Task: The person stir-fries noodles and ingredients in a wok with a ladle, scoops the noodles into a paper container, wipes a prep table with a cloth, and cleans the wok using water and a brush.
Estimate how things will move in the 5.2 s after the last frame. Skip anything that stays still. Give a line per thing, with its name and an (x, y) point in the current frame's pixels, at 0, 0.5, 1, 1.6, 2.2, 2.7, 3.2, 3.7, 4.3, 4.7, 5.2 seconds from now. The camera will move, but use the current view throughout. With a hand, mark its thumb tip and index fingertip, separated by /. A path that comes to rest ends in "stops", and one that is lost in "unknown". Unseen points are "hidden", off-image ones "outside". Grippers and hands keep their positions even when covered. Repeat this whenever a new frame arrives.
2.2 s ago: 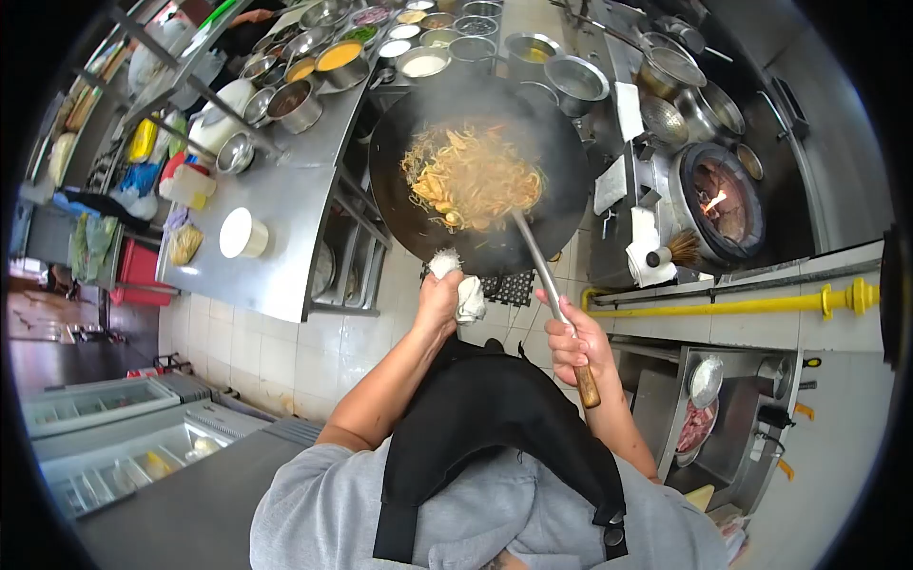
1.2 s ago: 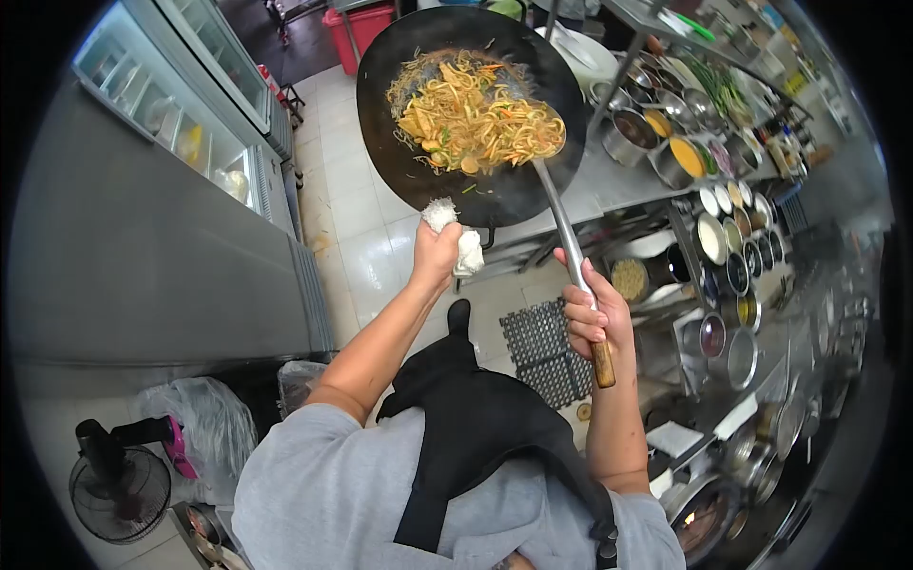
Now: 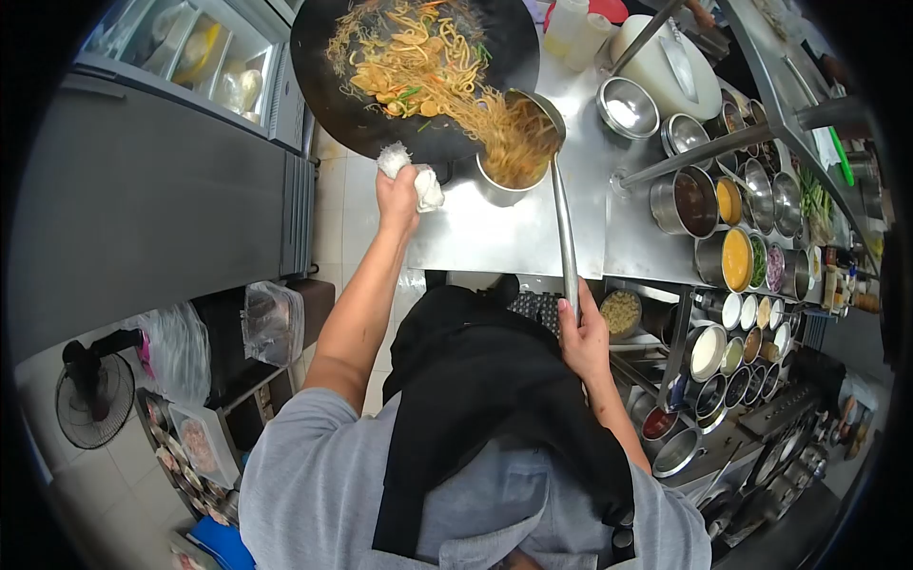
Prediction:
black wok: (415, 57) (414, 54) (420, 52) (425, 44) (422, 43) (423, 39) (437, 39) (449, 34) (441, 44) (453, 39) (444, 37)
steel ladle with wooden handle: (561, 199) (554, 202) (549, 168) (504, 117) (535, 131) (541, 134) (560, 186) (517, 91) (547, 139) (536, 91) (550, 146)
white cloth: (415, 177) (413, 180) (412, 172) (425, 173) (431, 173) (423, 166) (426, 162) (431, 163) stops
stir-fried noodles: (439, 83) (421, 72) (426, 68) (430, 81) (440, 91) (443, 93) (443, 97) (461, 100) (491, 140) (493, 116) (496, 145)
left hand: (414, 167)/(414, 154) (410, 170)/(411, 157) (412, 162)/(409, 147) (423, 163)/(421, 148) (427, 163)/(426, 147) (422, 155)/(421, 141) (427, 154)/(425, 138) (428, 152)/(428, 138) (431, 160)/(428, 142) (437, 156)/(434, 142) (432, 157)/(429, 136)
right hand: (563, 303)/(575, 278) (563, 308)/(578, 280) (556, 280)/(574, 251) (549, 198)/(551, 157) (584, 219)/(587, 180) (595, 222)/(598, 182) (611, 300)/(618, 257) (554, 186)/(563, 149) (612, 226)/(607, 189) (563, 180)/(572, 145) (601, 241)/(603, 201)

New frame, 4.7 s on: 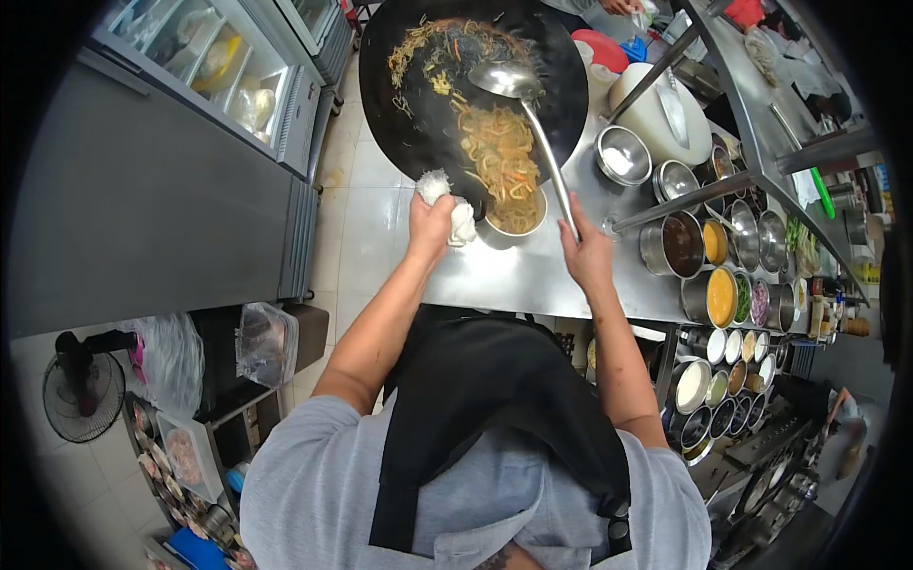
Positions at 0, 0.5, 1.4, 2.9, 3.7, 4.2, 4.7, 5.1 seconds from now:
steel ladle with wooden handle: (544, 142) (553, 195) (572, 219) (561, 187) (574, 252) (538, 190) (565, 251) (563, 218)
stir-fried noodles: (504, 164) (509, 193) (502, 175) (507, 181) (509, 199) (510, 196) (516, 213) (516, 213)
left hand: (451, 198)/(449, 184) (446, 198)/(443, 178) (455, 199)/(451, 177) (456, 193)/(455, 173) (456, 191)/(452, 170) (457, 187)/(453, 166) stops
right hand: (563, 226)/(573, 194) (595, 282)/(599, 246) (610, 321)/(617, 288) (581, 285)/(592, 255) (603, 355)/(614, 321) (570, 282)/(579, 248) (597, 342)/(606, 310) (592, 317)/(601, 284)

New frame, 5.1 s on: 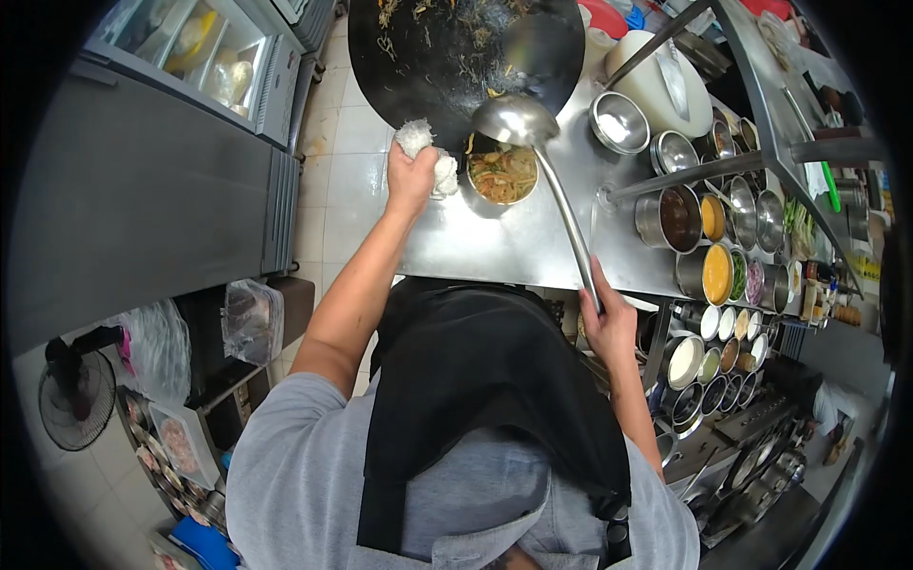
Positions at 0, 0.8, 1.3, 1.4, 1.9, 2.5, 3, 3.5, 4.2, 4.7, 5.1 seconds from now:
black wok: (466, 40) (471, 32) (471, 50) (463, 62) (338, 263) (435, 543) outside outside outside stops
steel ladle with wooden handle: (556, 188) (585, 217) (520, 183) (504, 193) (449, 312) (457, 510) (469, 519) (484, 535) (472, 540) (454, 499) (451, 443)
white cloth: (432, 158) (431, 156) (427, 210) (425, 237) (410, 392) (509, 511) (603, 523) (564, 553) (547, 532) (488, 484) (494, 441)
left hand: (433, 151)/(429, 130) (431, 146)/(426, 125) (422, 196)/(430, 188) (422, 222)/(425, 210) (400, 383)/(392, 369) (496, 515)/(496, 510) (596, 532)/(592, 530) (565, 563)/(561, 562) (541, 542)/(536, 536) (485, 481)/(479, 471) (492, 434)/(483, 420)
right hand: (586, 295)/(596, 260) (610, 328)/(616, 298) (579, 294)/(555, 266) (574, 299)/(547, 273) (549, 360)/(518, 350) (510, 493)/(496, 492) (508, 481)/(501, 482) (529, 511)/(517, 509) (542, 524)/(524, 520) (540, 482)/(522, 475) (415, 490)/(385, 473)

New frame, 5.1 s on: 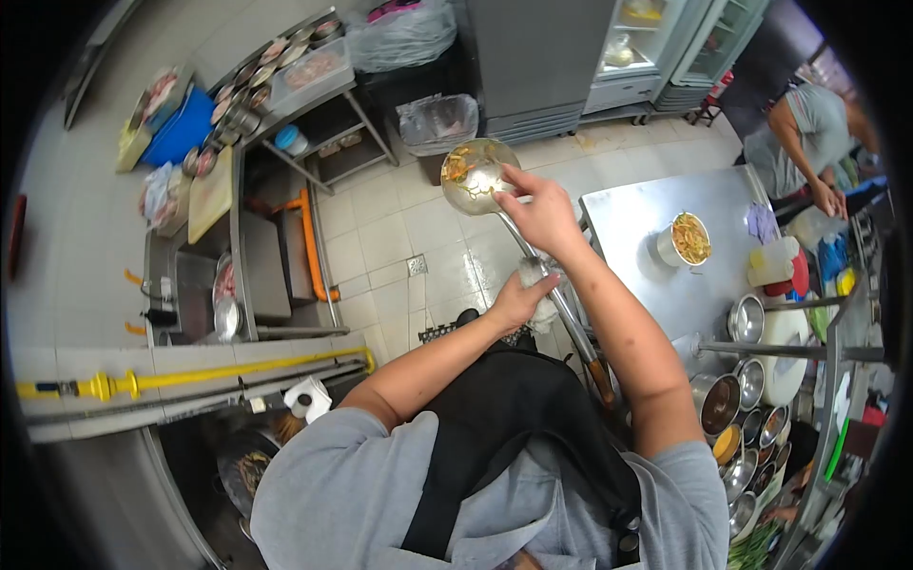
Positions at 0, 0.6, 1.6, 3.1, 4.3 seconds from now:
steel ladle with wooden handle: (525, 245) (527, 239) (514, 243) (517, 238) (459, 206)
white cloth: (538, 289) (525, 288) (513, 277) (508, 286) (462, 243)
left hand: (554, 276)/(557, 268) (539, 281)/(545, 263) (528, 274)/(526, 263) (524, 283)/(526, 287) (475, 239)/(479, 227)
right hand: (503, 199)/(510, 170) (501, 146)/(507, 140) (506, 161)/(503, 161) (546, 242)/(542, 232) (420, 153)/(421, 150)

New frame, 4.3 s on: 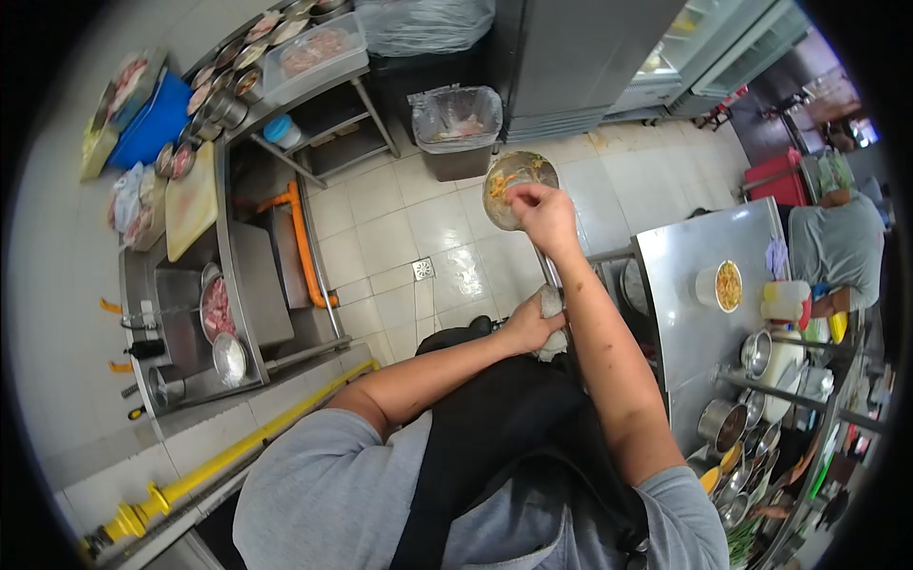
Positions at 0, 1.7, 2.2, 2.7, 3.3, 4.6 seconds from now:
steel ladle with wooden handle: (548, 268) (425, 192) (418, 131) (470, 61) (485, 112) outside
white cloth: (552, 313) (462, 208) (437, 149) (454, 116) (476, 125) (525, 503)
left hand: (571, 314)/(568, 293) (469, 193)/(469, 195) (443, 136)/(445, 137) (445, 94)/(461, 104) (464, 107)/(478, 119) (518, 505)/(514, 502)
right hand: (509, 201)/(508, 195) outside/(566, 1) outside (498, 111)/(506, 111) (499, 139)/(507, 133) (344, 558)/(351, 552)

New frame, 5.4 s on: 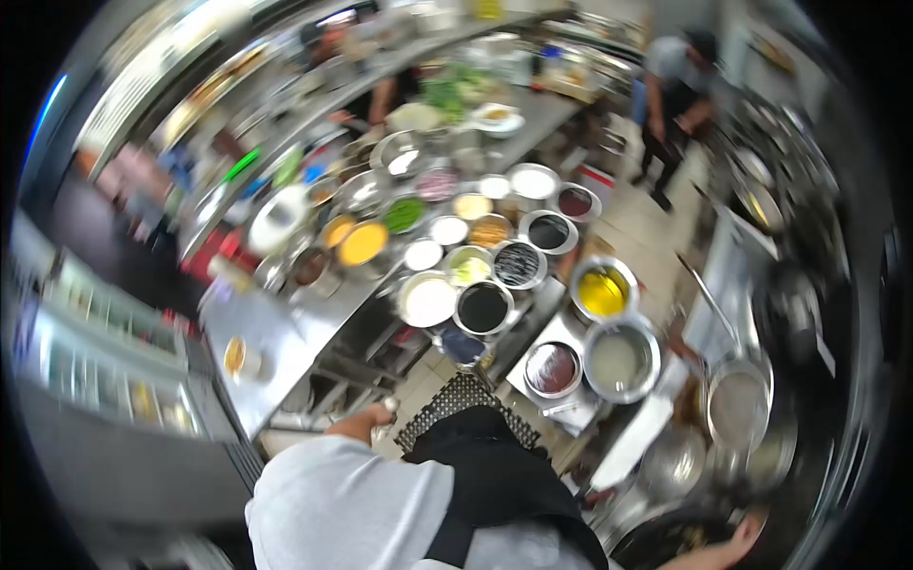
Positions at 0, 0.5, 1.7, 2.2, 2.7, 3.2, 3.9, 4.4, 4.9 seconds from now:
steel ladle with wooden handle: hidden hidden (749, 465) (756, 509) outside outside hidden hidden hidden
white cloth: (387, 412) (400, 415) (391, 416) hidden hidden hidden (391, 410) (359, 423) (334, 451)
left hand: (394, 423)/(385, 417) (408, 421)/(402, 416) (399, 427)/(394, 424) (446, 381)/(443, 383) (452, 369)/(450, 371) (448, 364)/(447, 365) (396, 418)/(395, 416) (363, 439)/(362, 430) unknown
right hand: (747, 523)/(745, 522) (741, 504)/(732, 509) (747, 478)/(753, 467) (741, 526)/(738, 517) outside outside (753, 464)/(757, 464) (750, 391)/(754, 394) unknown

